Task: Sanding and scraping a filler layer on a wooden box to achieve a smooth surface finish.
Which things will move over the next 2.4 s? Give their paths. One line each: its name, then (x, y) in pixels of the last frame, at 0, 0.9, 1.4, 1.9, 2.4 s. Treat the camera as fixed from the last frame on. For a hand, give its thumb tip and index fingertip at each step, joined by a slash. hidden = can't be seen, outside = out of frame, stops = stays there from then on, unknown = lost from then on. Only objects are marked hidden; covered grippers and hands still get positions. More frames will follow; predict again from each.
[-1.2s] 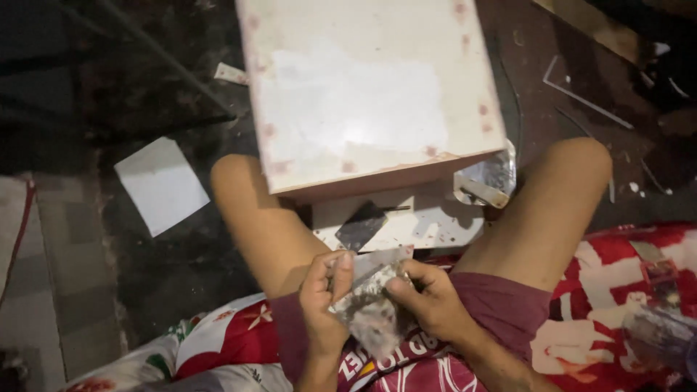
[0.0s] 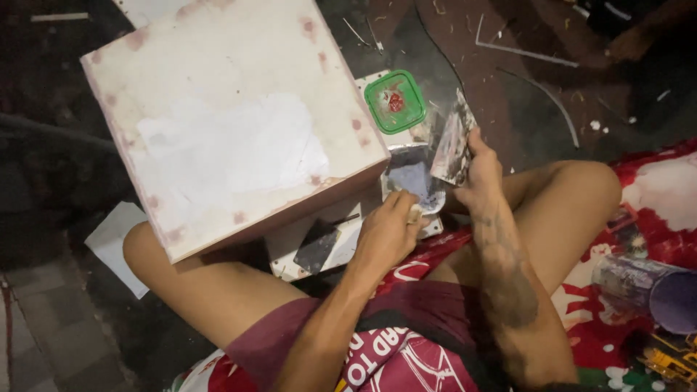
small flat mixing stick: (414, 215) (390, 188) (398, 185) (388, 187) (384, 198)
left hand: (422, 222)/(417, 201) (409, 189)/(393, 180) (417, 181)/(398, 179) (403, 179)/(392, 185) (390, 182)/(384, 191)

